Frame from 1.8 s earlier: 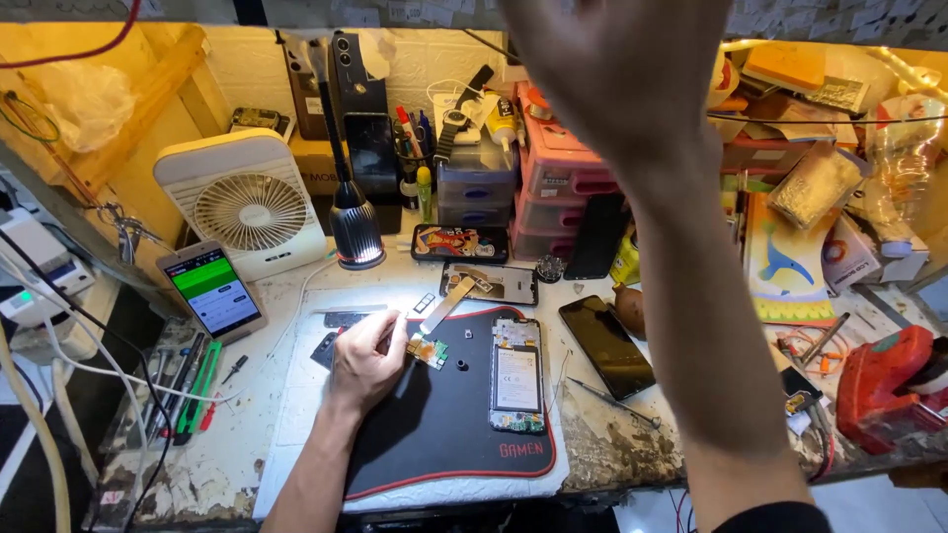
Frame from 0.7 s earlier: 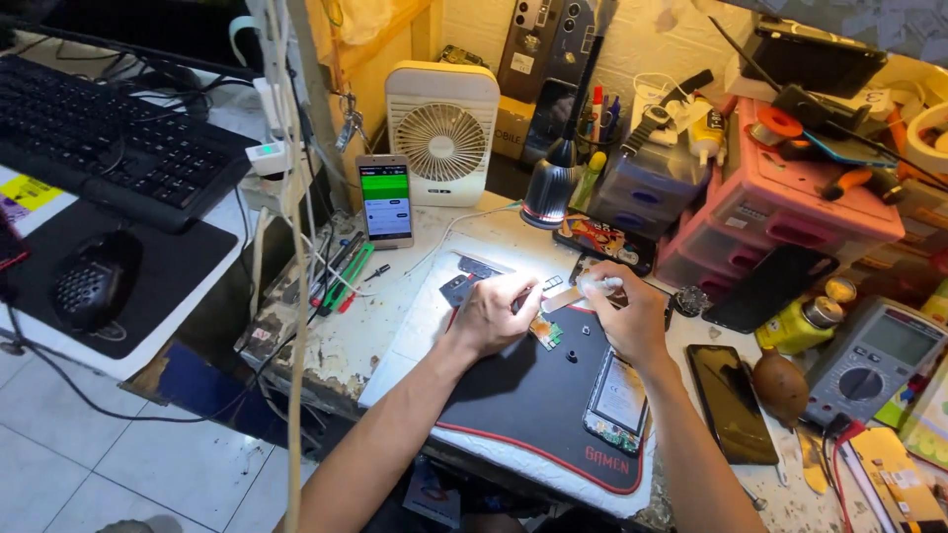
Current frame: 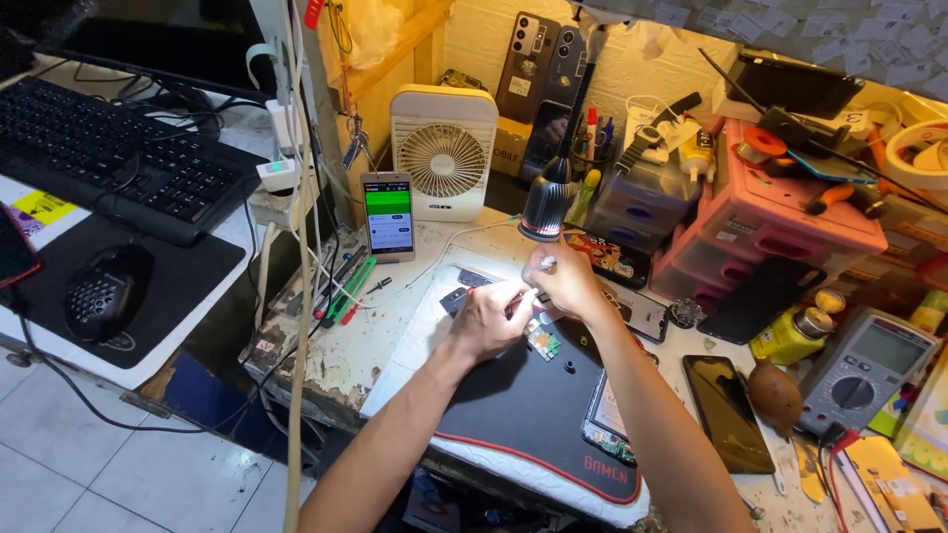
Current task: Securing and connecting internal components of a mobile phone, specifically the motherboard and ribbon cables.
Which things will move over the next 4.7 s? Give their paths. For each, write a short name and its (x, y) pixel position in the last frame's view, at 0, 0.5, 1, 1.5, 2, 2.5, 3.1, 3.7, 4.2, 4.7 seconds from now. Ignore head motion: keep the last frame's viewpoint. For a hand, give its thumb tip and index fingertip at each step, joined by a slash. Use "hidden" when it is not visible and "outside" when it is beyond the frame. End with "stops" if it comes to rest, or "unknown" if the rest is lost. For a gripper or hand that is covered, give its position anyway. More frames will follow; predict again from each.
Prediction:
small bottle cap with applicator: (547, 262) (539, 258) (553, 255) (579, 268) (578, 285) (575, 287) (574, 269) (548, 252) (541, 259) (543, 259)
thin white-handled tool: hidden hidden hidden (522, 298) (546, 297) (545, 296) (515, 304) hidden hidden hidden
left hand: (528, 298)/(521, 311) (531, 296)/(524, 308) (530, 297)/(523, 309) (533, 293)/(532, 300) (541, 304)/(542, 307) (539, 304)/(542, 306) (527, 297)/(523, 304) stops
right hand: (529, 276)/(531, 257) (524, 274)/(528, 249) (530, 258)/(542, 242) (584, 260)/(586, 254) (591, 278)/(589, 270) (586, 279)/(587, 271) (580, 258)/(583, 252) (554, 242)/(552, 235) (532, 272)/(541, 254) (536, 273)/(546, 256)

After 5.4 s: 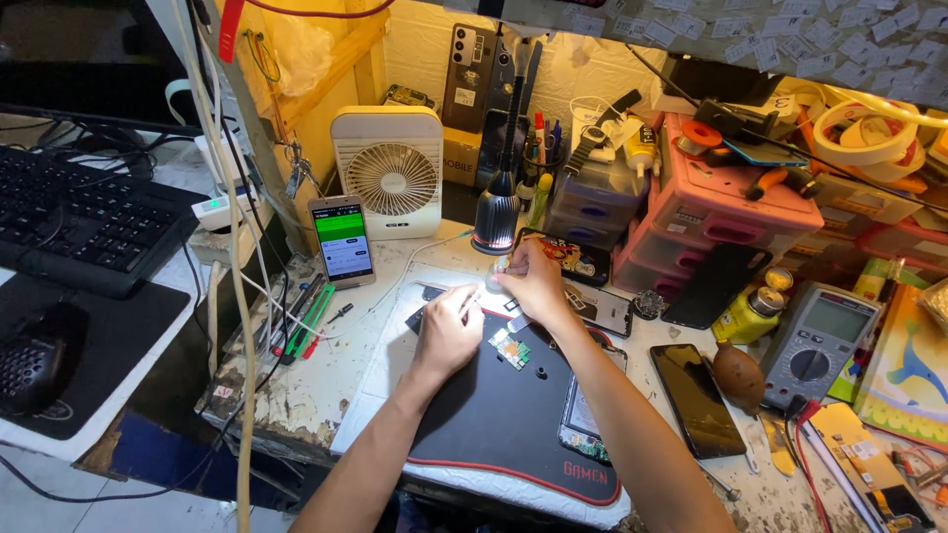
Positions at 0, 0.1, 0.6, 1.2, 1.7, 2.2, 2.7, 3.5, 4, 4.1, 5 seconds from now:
thin white-handled tool: (471, 298) (470, 294) (461, 307) (462, 309) (460, 315) (480, 315) (506, 328) (509, 337) (517, 342) (517, 340) (520, 334)
small black camera module: (541, 373) (541, 373) (541, 373) (541, 373) (541, 373) (531, 352) (521, 331) (522, 331) (530, 340) stops
left hand: (472, 303)/(479, 292) (467, 298)/(476, 286) (460, 291)/(470, 278) (462, 291)/(472, 277) (466, 290)/(477, 286) (488, 308)/(493, 305) (512, 330)/(521, 338) (512, 339)/(520, 352) (518, 346)/(525, 353) (520, 347)/(523, 354) (521, 338)/(525, 340)
right hand: (496, 280)/(510, 260) (494, 279)/(511, 249) (493, 276)/(505, 255) (493, 275)/(505, 260) (526, 312)/(532, 310) (535, 345)/(534, 335) (532, 340)/(531, 324) (531, 335)/(524, 321) (534, 337)/(526, 333) (534, 339)/(526, 335) (539, 333)/(533, 336)

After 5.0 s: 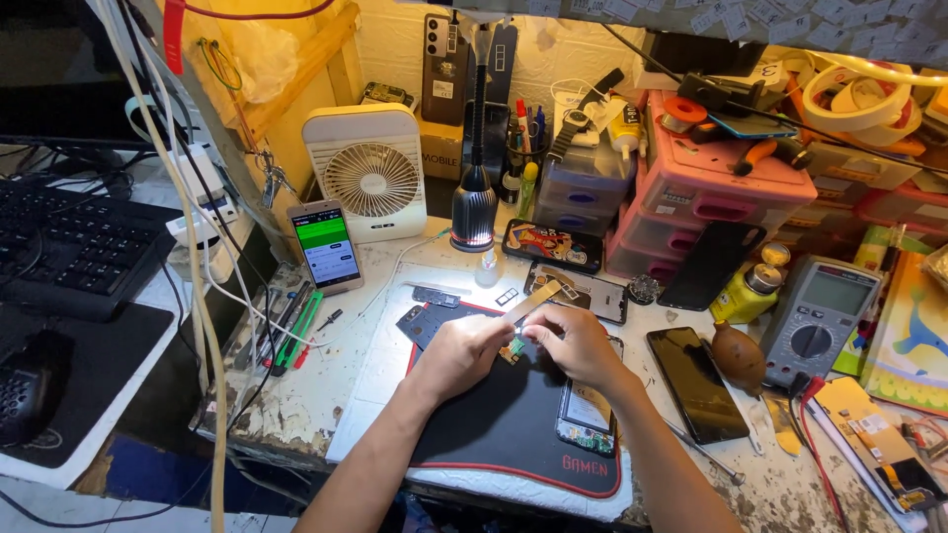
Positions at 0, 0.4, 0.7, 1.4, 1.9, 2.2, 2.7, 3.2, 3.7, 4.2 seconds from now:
thin white-handled tool: (507, 330) (508, 330) (508, 330) (508, 332) (524, 319) (530, 323) (538, 317) (572, 306) hidden hidden
small black camera module: (523, 330) (521, 329) (524, 327) (543, 322) (559, 318) (563, 321) (573, 312) (586, 308) hidden hidden
left hand: (508, 334)/(513, 336) (507, 333)/(509, 334) (508, 330)/(504, 332) (508, 336)/(499, 337) (507, 332)/(516, 320) (510, 331)/(522, 303) (503, 322)/(511, 322) (491, 311)/(495, 298) (486, 313)/(492, 312) (486, 315)/(495, 315)
right hand: (527, 327)/(521, 331) (521, 338)/(521, 328) (525, 337)/(523, 326) (525, 331)/(526, 334) (528, 310)/(526, 302) (531, 309)/(536, 288) (545, 306)/(552, 282) (563, 299)/(565, 277) (635, 290)/(631, 273) (645, 311)/(644, 295)

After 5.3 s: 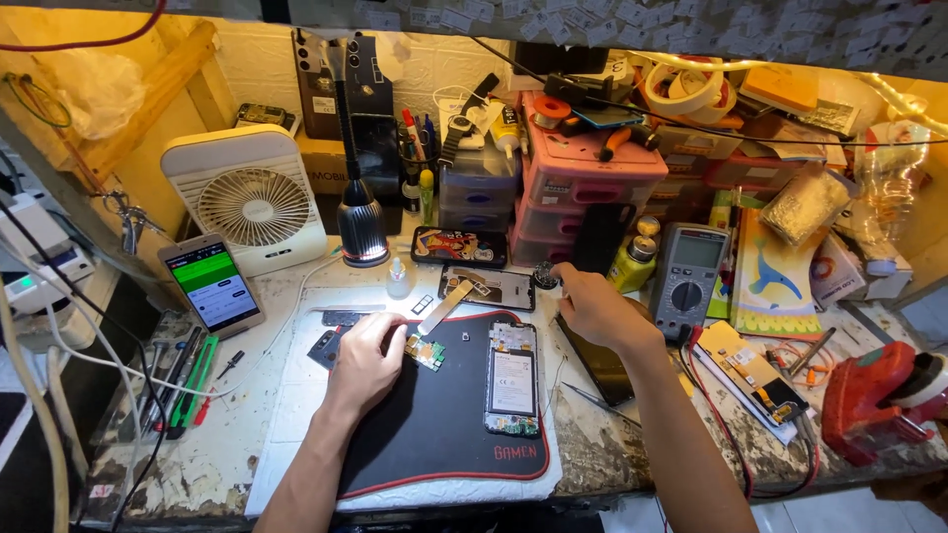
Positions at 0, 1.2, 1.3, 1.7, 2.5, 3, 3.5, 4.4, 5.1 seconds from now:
thin white-handled tool: hidden hidden (700, 70) (726, 84) (542, 305) hidden hidden (449, 331) (442, 335)
left hand: (403, 327)/(411, 324) (401, 324)/(410, 321) (402, 326)/(410, 322) (403, 331)/(410, 329) (402, 330)/(410, 327) (400, 330)/(411, 328) (404, 330)/(415, 325) (429, 341)/(433, 339) (422, 338)/(431, 337)

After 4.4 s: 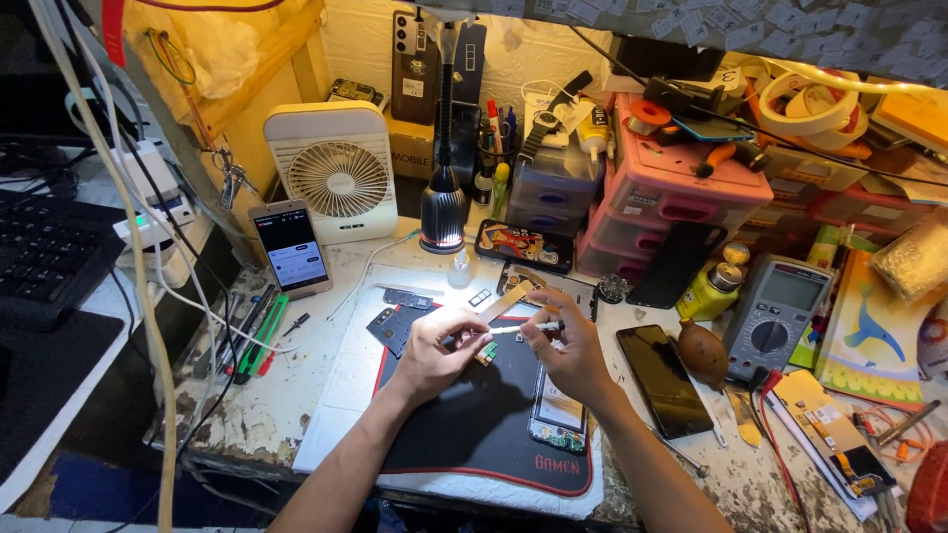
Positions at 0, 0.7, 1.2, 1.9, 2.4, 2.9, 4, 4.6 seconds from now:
thin white-handled tool: (508, 330) (501, 332) (494, 333) (492, 332) (492, 311) (480, 301) (493, 323) (493, 326)
small black camera module: (558, 326) (546, 330) hidden hidden (528, 290) (504, 279) hidden (522, 311)
left hand: (487, 336)/(492, 336) (482, 332)/(490, 333) (486, 337)/(487, 341) (481, 335)/(476, 349) (479, 320)/(478, 356) (467, 309)/(473, 334) (492, 325)/(491, 334) (483, 317)/(472, 353)
right hand: (524, 328)/(528, 297) (522, 338)/(516, 328) (507, 331)/(506, 332) (502, 328)/(505, 333) (503, 332)/(506, 334) (513, 322)/(516, 301) (491, 334)/(486, 344) (492, 338)/(489, 345)

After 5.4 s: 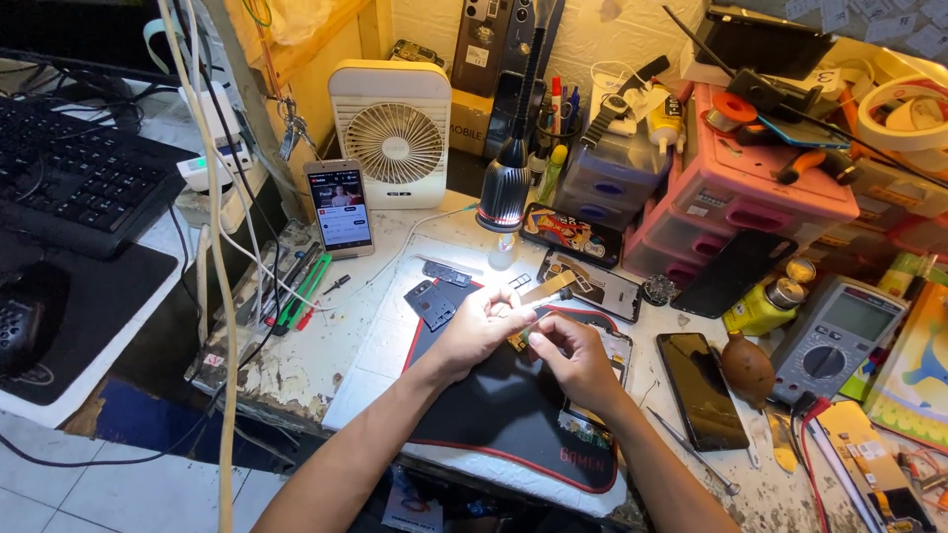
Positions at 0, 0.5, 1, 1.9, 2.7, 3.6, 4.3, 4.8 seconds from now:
thin white-handled tool: (526, 314) (526, 300) (458, 254) (497, 287) (493, 288) (484, 280) (488, 296) (480, 297)
small black camera module: (560, 290) (553, 280) (465, 217) hidden hidden (499, 249) (485, 253) (455, 260)
left hand: (531, 311)/(521, 318) (528, 303)/(522, 310) (452, 246)/(465, 274) (490, 288)/(501, 301) (488, 290)/(496, 302) (479, 282)/(488, 299) (487, 291)/(491, 294) (485, 288)/(472, 293)
right hand: (532, 334)/(527, 344) (530, 331)/(526, 344) (548, 326)/(545, 338) unknown

